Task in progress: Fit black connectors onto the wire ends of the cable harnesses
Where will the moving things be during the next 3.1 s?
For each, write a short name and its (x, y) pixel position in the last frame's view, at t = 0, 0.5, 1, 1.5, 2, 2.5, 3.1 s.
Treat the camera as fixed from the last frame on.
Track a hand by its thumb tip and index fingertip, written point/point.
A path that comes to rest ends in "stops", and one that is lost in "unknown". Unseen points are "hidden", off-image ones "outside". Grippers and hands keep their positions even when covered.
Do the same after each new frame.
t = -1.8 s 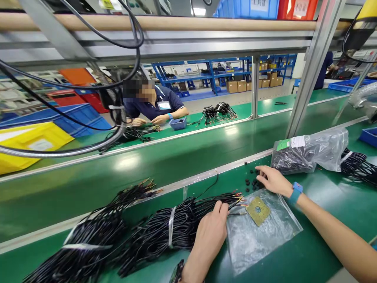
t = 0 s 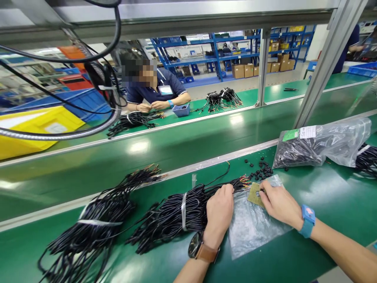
yellow-green square pad with hole: (257, 195) (256, 198) (254, 214) stops
small black connector: hidden hidden (255, 194) (256, 199) (253, 204) (253, 205) (256, 199)
left hand: (229, 193)/(232, 196) (237, 206)/(238, 211) (237, 205)/(240, 209) (238, 210)/(238, 215) (237, 212)/(239, 220) (239, 212)/(238, 219) (241, 210)/(240, 219)
right hand: (263, 192)/(263, 192) (260, 193)/(256, 194) (257, 198)/(252, 195) (256, 202)/(252, 201) (255, 208)/(250, 207) (254, 208)/(251, 209) (257, 202)/(253, 204)

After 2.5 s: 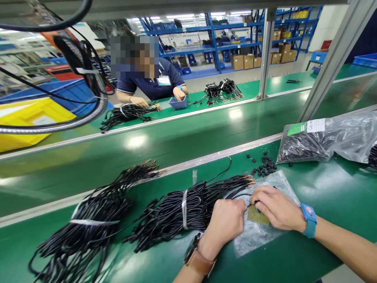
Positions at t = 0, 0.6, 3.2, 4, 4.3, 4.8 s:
small black connector: (256, 202) (260, 196) (258, 198) (265, 185) (264, 186) (260, 189)
black cable with colored wire ends: (248, 206) (251, 205) (248, 206) (251, 207) (250, 207) (248, 215)
left hand: (241, 209)/(240, 215) (244, 207)/(242, 215) (236, 207)/(240, 209) (241, 209)/(244, 215) (240, 208)/(243, 214) (257, 222)/(255, 209)
right hand: (258, 205)/(254, 206) (261, 200)/(257, 201) (258, 201)/(256, 203) (264, 189)/(262, 185) (264, 190)/(261, 187) (262, 191)/(255, 190)

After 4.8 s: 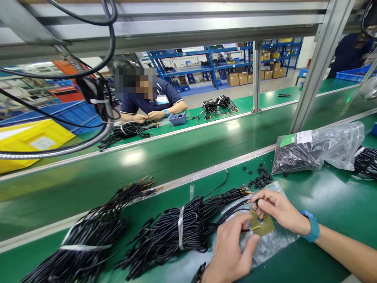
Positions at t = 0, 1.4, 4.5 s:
small black connector: (257, 202) (254, 218) hidden
left hand: (255, 237)/(252, 223) (249, 230)/(253, 231) unknown
right hand: (258, 203)/(252, 203) (257, 220)/(251, 219) unknown

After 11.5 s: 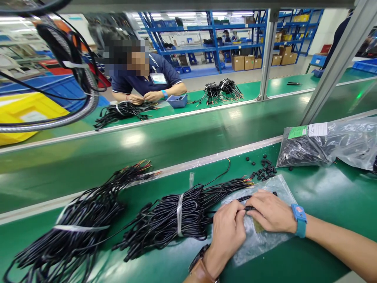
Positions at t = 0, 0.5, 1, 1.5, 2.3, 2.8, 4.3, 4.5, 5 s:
small black connector: (248, 208) (248, 210) (246, 231) hidden hidden hidden hidden hidden hidden
small black connector: hidden hidden (263, 181) (270, 189) (267, 197) hidden (258, 190) stops
black cable with colored wire ends: (246, 209) (245, 211) (246, 235) (251, 238) stops
black cable with colored wire ends: hidden hidden (245, 208) (248, 208) (252, 211) (250, 211) (251, 213) (252, 211) (249, 205)
left hand: (241, 209)/(243, 217) (241, 210)/(243, 219) (242, 215)/(241, 231) (243, 210)/(247, 208) (244, 214)/(246, 221) (243, 213)/(244, 223) (247, 216)/(245, 226) (248, 215)/(245, 226) (241, 210)/(243, 220)
right hand: (249, 214)/(247, 210) (248, 214)/(248, 213) (262, 186)/(268, 190) (273, 192)/(273, 194) (271, 201)/(270, 206) (267, 214)/(255, 215) (257, 192)/(251, 191) (257, 192)/(253, 191) (258, 190)/(257, 189)

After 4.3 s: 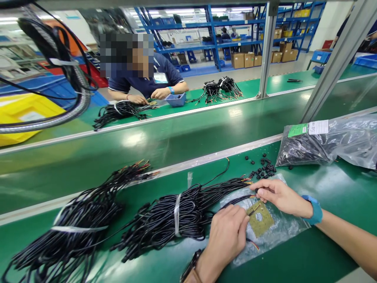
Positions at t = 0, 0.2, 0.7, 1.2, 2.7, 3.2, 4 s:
small black connector: (257, 190) (257, 189) (257, 189) (256, 192) (253, 207) stops
black cable with colored wire ends: (250, 213) (250, 211) (247, 205) (247, 205) (249, 210) stops
left hand: (246, 216)/(243, 226) (247, 215)/(244, 226) (240, 210)/(242, 220) (240, 211)/(241, 220) (244, 214)/(245, 220) stops
right hand: (256, 192)/(250, 191) (256, 192)/(252, 191) (256, 190)/(256, 189) (256, 191)/(255, 192) (255, 211)/(254, 212) stops

